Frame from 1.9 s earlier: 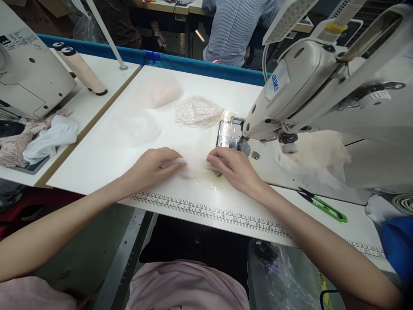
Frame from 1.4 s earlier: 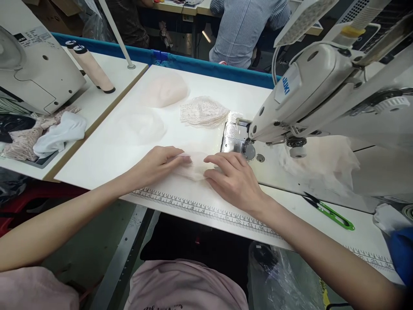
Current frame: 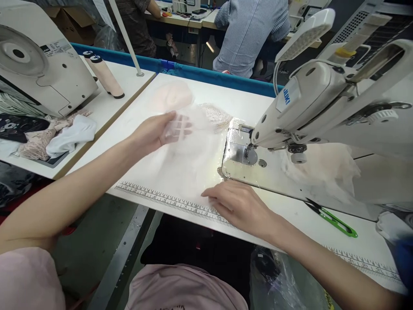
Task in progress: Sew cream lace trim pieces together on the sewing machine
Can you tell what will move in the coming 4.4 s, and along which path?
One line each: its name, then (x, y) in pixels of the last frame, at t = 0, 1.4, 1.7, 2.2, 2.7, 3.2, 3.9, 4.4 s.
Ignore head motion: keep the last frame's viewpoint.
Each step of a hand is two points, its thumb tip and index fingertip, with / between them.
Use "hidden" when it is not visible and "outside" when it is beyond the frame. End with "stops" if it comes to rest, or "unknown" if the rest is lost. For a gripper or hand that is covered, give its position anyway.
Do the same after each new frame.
sheer cream mesh piece: (188, 131) (206, 128) stops
sheer cream mesh piece: (197, 179) (245, 184) (238, 198) (240, 186) (246, 178) (245, 178) (249, 176) (248, 180)
left hand: (176, 110)/(186, 119) (242, 166)/(240, 167) (261, 178)/(259, 175) (245, 169)/(239, 172) (245, 169)/(241, 167) (247, 168)/(241, 170) (253, 169)/(244, 168) (249, 174)/(244, 177)
right hand: (214, 198)/(205, 198) (262, 188)/(258, 202) (259, 202)/(257, 190) (262, 194)/(256, 183) (252, 169)/(253, 170) (254, 174)/(255, 168) (257, 170)/(252, 171) (260, 176)/(254, 182)

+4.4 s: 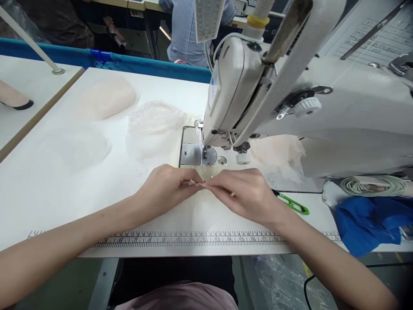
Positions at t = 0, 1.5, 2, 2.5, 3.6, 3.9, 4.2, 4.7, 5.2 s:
sheer cream mesh piece: (201, 189) (206, 171) (207, 171) (206, 170) (208, 166) (206, 177) (205, 175) (206, 170) (205, 169)
left hand: (202, 181)/(199, 185) (201, 174)/(209, 163) (202, 174)/(207, 163) (201, 171)/(206, 161) (210, 164)/(196, 176) (202, 186)/(207, 182) (191, 186)/(207, 180) (194, 177)/(209, 169) (198, 170)/(209, 164)
right hand: (210, 183)/(208, 189) (213, 168)/(211, 161) (214, 166)/(212, 159) (215, 164)/(213, 156) (220, 163)/(213, 163) (218, 181)/(214, 184) (218, 180)/(211, 185) (218, 172)/(210, 174) (218, 168)/(210, 172)

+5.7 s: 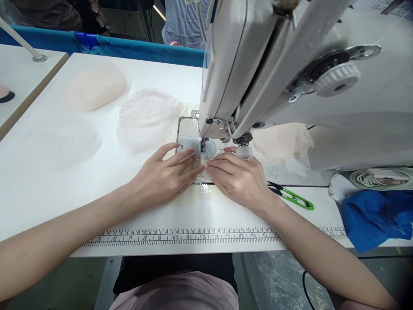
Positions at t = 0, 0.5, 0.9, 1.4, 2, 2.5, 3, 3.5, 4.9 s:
sheer cream mesh piece: (203, 166) (202, 158) (203, 155) (202, 153) (202, 150) (200, 152) (200, 160) (203, 163) (201, 170)
left hand: (191, 176)/(206, 167) (194, 164)/(204, 157) (193, 163)/(202, 157) (193, 160)/(203, 155) (192, 158)/(205, 154) (197, 170)/(194, 150) (190, 166)/(200, 160) (200, 173)/(204, 160) (198, 177)/(202, 169)
right hand: (215, 167)/(209, 171) (215, 160)/(208, 162) (214, 159)/(208, 160) (213, 158)/(207, 157) (213, 157)/(206, 153) (218, 158)/(207, 152) (219, 167)/(205, 168) (212, 163)/(208, 155) (206, 178)/(208, 167)

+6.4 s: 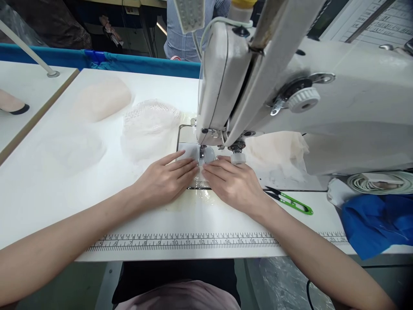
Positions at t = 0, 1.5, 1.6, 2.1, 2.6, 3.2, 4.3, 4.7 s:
sheer cream mesh piece: (200, 168) (199, 156) (198, 153) (194, 160) (200, 179) (193, 178) (191, 183) (190, 182)
left hand: (192, 178)/(203, 171) (197, 169)/(199, 155) (196, 168)/(199, 153) (203, 202)/(215, 197) (187, 177)/(184, 179) (179, 172)/(194, 167) (194, 176)/(201, 173) (192, 172)/(194, 174)
right hand: (210, 174)/(203, 173) (206, 168)/(204, 161) (207, 168)/(205, 161) (211, 167)/(208, 159) (200, 185)/(202, 178) (196, 185)/(201, 172) (202, 176)/(203, 176) (201, 179)/(198, 172)

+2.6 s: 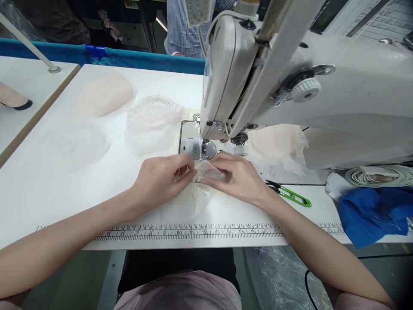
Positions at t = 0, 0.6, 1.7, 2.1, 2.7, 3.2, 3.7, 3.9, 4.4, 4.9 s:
sheer cream mesh piece: (203, 172) (196, 171) (195, 176) (194, 175) (194, 175) (193, 177) (195, 187) (196, 182) (202, 168) (204, 165)
left hand: (191, 170)/(187, 172) (182, 166)/(197, 160) (197, 169)/(204, 166) (195, 165)/(198, 167) (195, 166)/(196, 169) (199, 170)/(196, 172) (201, 179)/(205, 177) (199, 178)/(196, 184) (199, 176)/(206, 170) (199, 174)/(208, 167)
right hand: (203, 178)/(205, 172) (200, 177)/(204, 166) (205, 169)/(207, 169) (205, 172)/(201, 165) (204, 172)/(203, 166) (207, 174)/(200, 170) (211, 189)/(207, 192) (210, 178)/(205, 180) (208, 160)/(206, 165) (212, 162)/(206, 152)

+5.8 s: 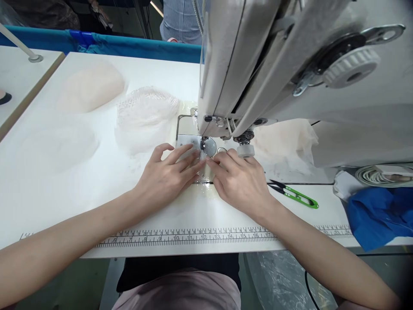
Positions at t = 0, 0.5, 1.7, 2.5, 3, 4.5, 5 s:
sheer cream mesh piece: (203, 165) (204, 160) (201, 167) (201, 166) (203, 164) (203, 153) (202, 150)
left hand: (196, 170)/(209, 162) (198, 167)/(209, 159) (200, 181)/(197, 172) (199, 165)/(201, 166) (194, 174)/(207, 168) (193, 160)/(205, 156) (197, 165)/(204, 154)
right hand: (220, 169)/(208, 159) (220, 167)/(210, 157) (216, 164)/(208, 166) (210, 162)/(206, 163) (214, 167)/(209, 171) (210, 162)/(206, 154) (209, 160)/(207, 151)

